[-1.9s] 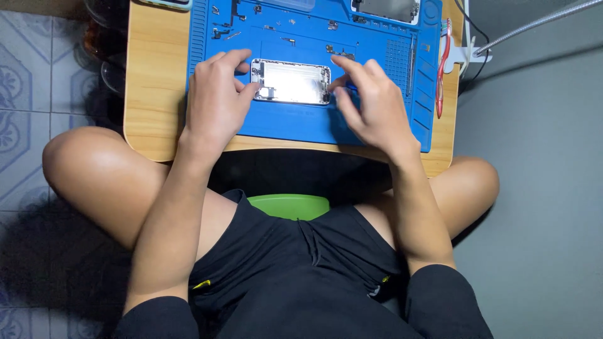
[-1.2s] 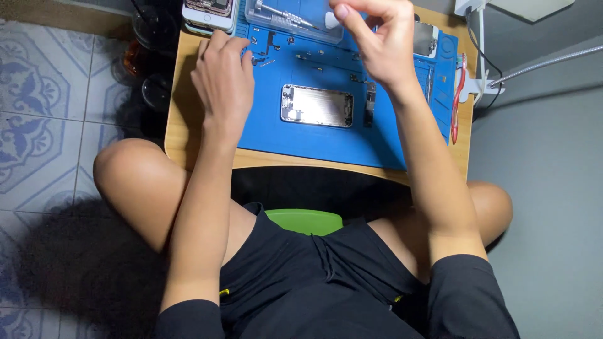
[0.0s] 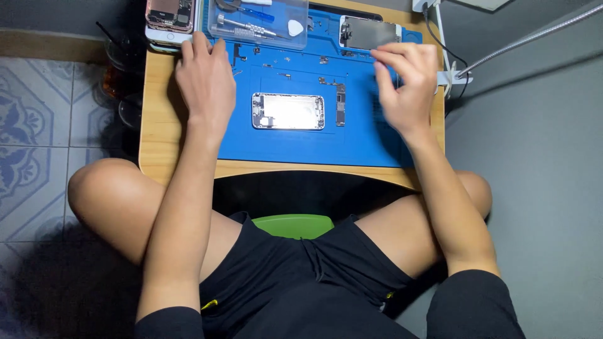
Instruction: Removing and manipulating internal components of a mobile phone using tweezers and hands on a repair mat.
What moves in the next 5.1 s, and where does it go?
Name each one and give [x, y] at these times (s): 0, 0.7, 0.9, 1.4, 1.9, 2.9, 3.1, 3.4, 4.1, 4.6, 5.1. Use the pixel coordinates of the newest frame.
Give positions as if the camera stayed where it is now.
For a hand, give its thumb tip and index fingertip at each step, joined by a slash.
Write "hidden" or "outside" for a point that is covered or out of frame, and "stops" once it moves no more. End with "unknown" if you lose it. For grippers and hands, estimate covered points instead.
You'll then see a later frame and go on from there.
tiny metal phone part: [373, 52] [434, 59] [433, 59] [427, 65] [321, 126] [322, 128] stops
left hand: [222, 53]/[218, 47] [207, 40]/[225, 37] [215, 42]/[228, 41] [239, 45]/[241, 48] [320, 124]/[325, 129] [319, 129]/[320, 129] stops
right hand: [379, 58]/[371, 53] [439, 72]/[430, 65] [437, 71]/[428, 65] [430, 76]/[422, 69] [324, 139]/[323, 132] [323, 133]/[324, 129] [324, 132]/[325, 130] [321, 132]/[326, 131] [325, 133]/[330, 133] [326, 131]/[330, 132] [327, 128]/[330, 131]

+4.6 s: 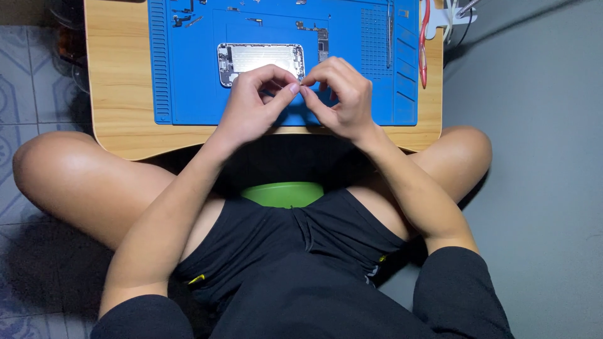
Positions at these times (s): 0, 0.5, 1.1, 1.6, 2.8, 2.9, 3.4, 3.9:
tiny metal phone part: [301, 85] [301, 82] [307, 75] [301, 82] [305, 76] [299, 72] hidden hidden
left hand: [297, 86]/[298, 88] [298, 83]/[300, 83] [300, 85]/[309, 77] [299, 83]/[303, 79] [281, 84]/[272, 68] [272, 85]/[266, 67] [272, 85]/[271, 79] [272, 83]/[274, 75]
right hand: [301, 84]/[306, 85] [301, 80]/[306, 83] [307, 74]/[306, 79] [302, 83]/[302, 85] [305, 73]/[309, 75] [301, 67]/[305, 70] [289, 75]/[288, 76] [292, 84]/[291, 79]

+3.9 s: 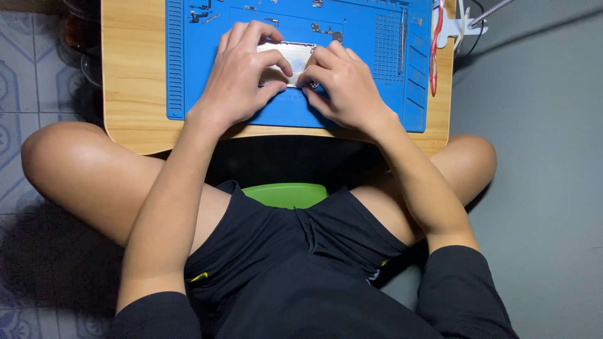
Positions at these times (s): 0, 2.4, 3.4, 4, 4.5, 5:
left hand: [285, 84]/[287, 77] [378, 235]/[357, 244] [370, 223]/[358, 238] [372, 218]/[366, 237] [372, 220]/[360, 233] [379, 232]/[361, 235]
right hand: [305, 86]/[304, 82] outside outside [235, 309]/[228, 307] [261, 274]/[253, 272] outside

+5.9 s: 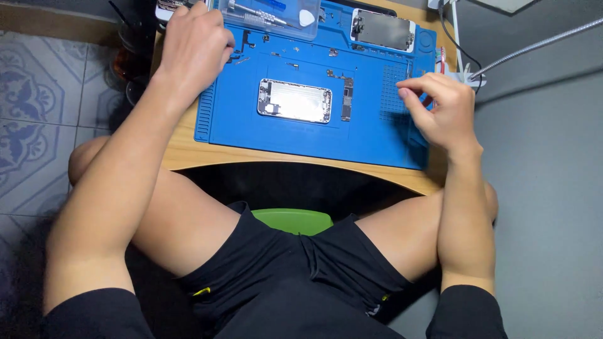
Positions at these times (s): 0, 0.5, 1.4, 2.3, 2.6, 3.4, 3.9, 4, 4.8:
silver phone rear housing: [294, 101] [294, 101] [294, 101] [294, 101] [294, 101] [307, 98] stops
black flex cable: [247, 40] [276, 63] [325, 100] stops
left hand: [229, 41]/[230, 43] [235, 41]/[234, 44] [311, 115]/[306, 113] [318, 121]/[325, 107] [319, 121]/[324, 107] [318, 122]/[318, 110] [311, 117]/[305, 115] [310, 117]/[306, 114] [301, 115]/[300, 116]
right hand: [403, 87]/[400, 89] [411, 89]/[407, 91] [387, 105]/[385, 105] [334, 114]/[334, 107] [333, 113]/[335, 108] [332, 114]/[335, 108] [323, 122]/[321, 114] stops

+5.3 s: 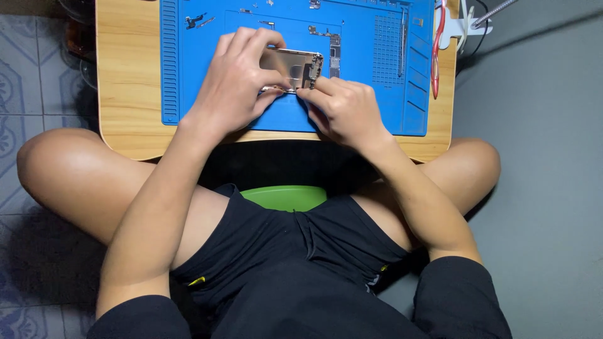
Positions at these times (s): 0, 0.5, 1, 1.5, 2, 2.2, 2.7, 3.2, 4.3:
curved metal tweezers: [403, 45] [403, 45] [403, 45] [403, 45] [404, 35] [405, 32] [413, 28] [335, 66] [320, 72]
right hand: [305, 101]/[301, 93] [304, 107]/[301, 94] [305, 104]/[300, 92] [306, 96]/[297, 85] [398, 36]/[394, 35] [405, 36]/[411, 41] [417, 37]/[417, 43] [319, 68]/[321, 65] [320, 76]/[324, 74]

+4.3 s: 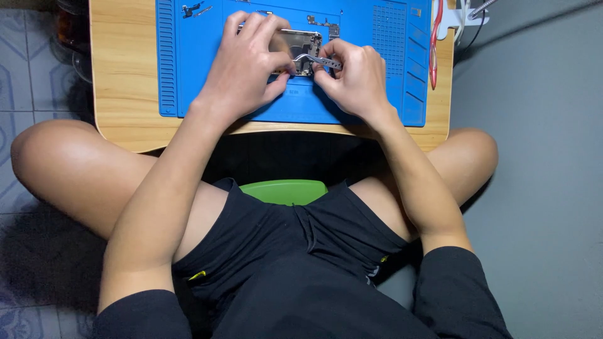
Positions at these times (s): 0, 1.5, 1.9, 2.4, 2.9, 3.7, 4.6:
curved metal tweezers: [320, 60] [314, 74] stops
left hand: [288, 70]/[288, 69] [292, 59]/[286, 71] [291, 58]/[286, 70] [291, 61]/[288, 72] [296, 62]/[294, 72] stops
right hand: [320, 66]/[323, 64] [321, 75]/[320, 77] stops

